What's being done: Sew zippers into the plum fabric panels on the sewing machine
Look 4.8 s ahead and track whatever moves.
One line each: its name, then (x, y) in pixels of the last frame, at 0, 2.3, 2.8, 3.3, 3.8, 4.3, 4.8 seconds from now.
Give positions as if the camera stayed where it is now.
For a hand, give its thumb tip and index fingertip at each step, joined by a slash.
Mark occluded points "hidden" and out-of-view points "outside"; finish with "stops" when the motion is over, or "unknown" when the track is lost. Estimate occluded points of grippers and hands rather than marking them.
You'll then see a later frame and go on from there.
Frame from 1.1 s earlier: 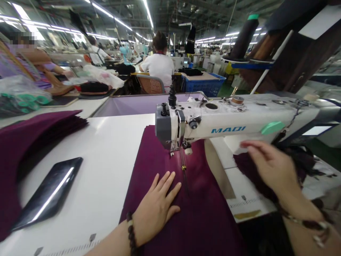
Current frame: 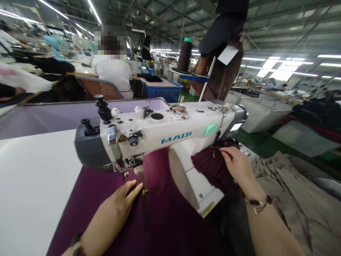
pink thread snips: hidden (193, 174) (187, 182) (175, 171) (149, 173) (146, 176) (145, 177)
left hand: (131, 196)/(143, 185) (124, 196)/(137, 192) (133, 192)/(141, 190) (135, 194)/(135, 194) (138, 196)/(135, 197) (141, 196)/(135, 194) (137, 191)/(135, 194)
right hand: (225, 152)/(220, 151) (220, 144)/(218, 148) (195, 181)/(186, 179) (179, 171)/(172, 174) (151, 175)/(151, 173) (149, 176)/(149, 176) (148, 177)/(148, 178)

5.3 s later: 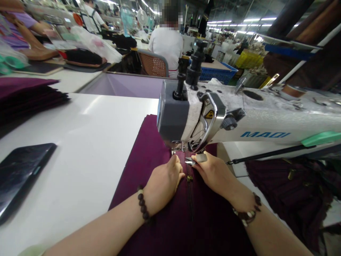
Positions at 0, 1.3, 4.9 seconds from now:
left hand: (182, 172)/(180, 174) (181, 171)/(180, 174) (170, 205)/(168, 219)

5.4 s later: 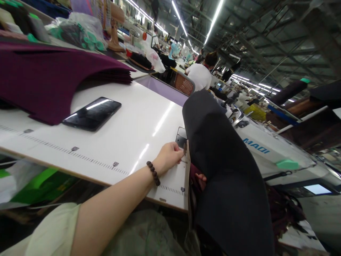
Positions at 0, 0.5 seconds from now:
metal bobbin case: (184, 151) (133, 144)
left hand: (180, 155)/(180, 155) (146, 150)/(147, 148)

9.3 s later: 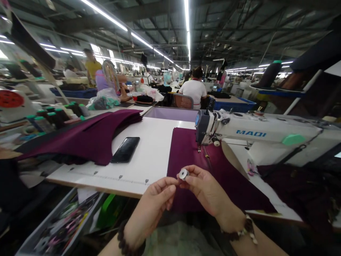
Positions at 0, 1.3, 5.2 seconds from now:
silver bobbin with thread: (183, 174) (187, 207) hidden
left hand: (177, 185)/(179, 184) (184, 204)/(191, 204) unknown
right hand: (184, 179)/(183, 172) (187, 209)/(187, 198) unknown

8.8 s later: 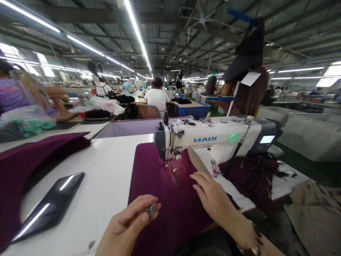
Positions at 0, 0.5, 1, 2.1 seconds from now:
metal bobbin case: (152, 210) (162, 200) (154, 196) hidden
silver bobbin: (153, 210) (163, 199) (179, 184) hidden
left hand: (149, 213)/(151, 202) (161, 207)/(157, 182) (151, 195)/(151, 181) unknown
right hand: (195, 186)/(187, 178) (163, 202)/(161, 195) (183, 182)/(179, 178) (204, 122)/(206, 121)

